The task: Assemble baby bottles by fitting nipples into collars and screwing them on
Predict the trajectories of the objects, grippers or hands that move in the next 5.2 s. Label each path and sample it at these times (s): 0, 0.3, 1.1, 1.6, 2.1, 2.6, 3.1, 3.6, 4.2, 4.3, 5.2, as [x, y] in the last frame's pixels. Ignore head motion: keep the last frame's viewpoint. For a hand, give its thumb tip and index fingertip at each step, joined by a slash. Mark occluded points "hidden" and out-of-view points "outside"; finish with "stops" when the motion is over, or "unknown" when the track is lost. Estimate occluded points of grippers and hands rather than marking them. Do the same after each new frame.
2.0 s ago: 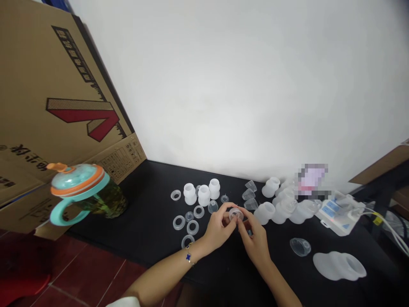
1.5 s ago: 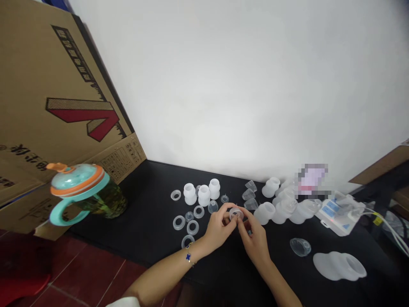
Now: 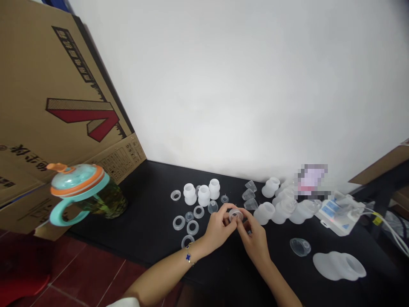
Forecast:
left hand: [237, 218]/[238, 212] [236, 218]/[238, 212] [237, 219]/[238, 213] [238, 218]/[238, 212] [237, 217]/[238, 212] [238, 218]/[239, 213] [236, 213]/[235, 206] [238, 213]/[236, 217] [233, 209]/[239, 205] [234, 209]/[238, 204] [236, 210]/[237, 207]

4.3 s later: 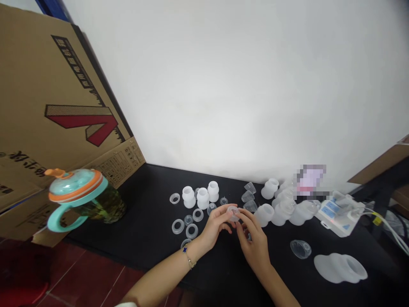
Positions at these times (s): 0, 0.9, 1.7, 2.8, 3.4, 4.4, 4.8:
left hand: [233, 212]/[237, 206] [235, 213]/[236, 209] [238, 215]/[239, 208] [239, 219]/[240, 209] [236, 216]/[229, 205] [238, 220]/[230, 210] [238, 222]/[230, 211]
right hand: [239, 224]/[235, 212] [236, 221]/[234, 216] [239, 220]/[236, 216] [241, 220]/[237, 219] [240, 220]/[240, 216] [239, 220]/[240, 224] [239, 220]/[240, 224]

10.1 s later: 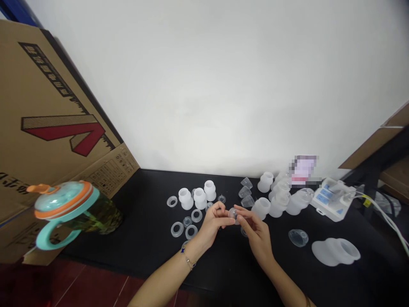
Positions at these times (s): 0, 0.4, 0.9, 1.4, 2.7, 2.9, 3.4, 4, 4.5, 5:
left hand: [236, 221]/[222, 214] [236, 221]/[222, 214] [236, 223]/[221, 214] [235, 226]/[220, 215] [235, 218]/[224, 207] [235, 219]/[224, 207] [234, 220]/[224, 208] [238, 221]/[228, 207] stops
right hand: [239, 216]/[235, 214] [240, 217]/[235, 215] [238, 217]/[235, 216] [238, 219]/[234, 220] [236, 217]/[235, 211] [236, 217]/[234, 213] [236, 218]/[234, 215] [238, 214]/[238, 216] [237, 214]/[240, 220] [237, 214]/[240, 222]

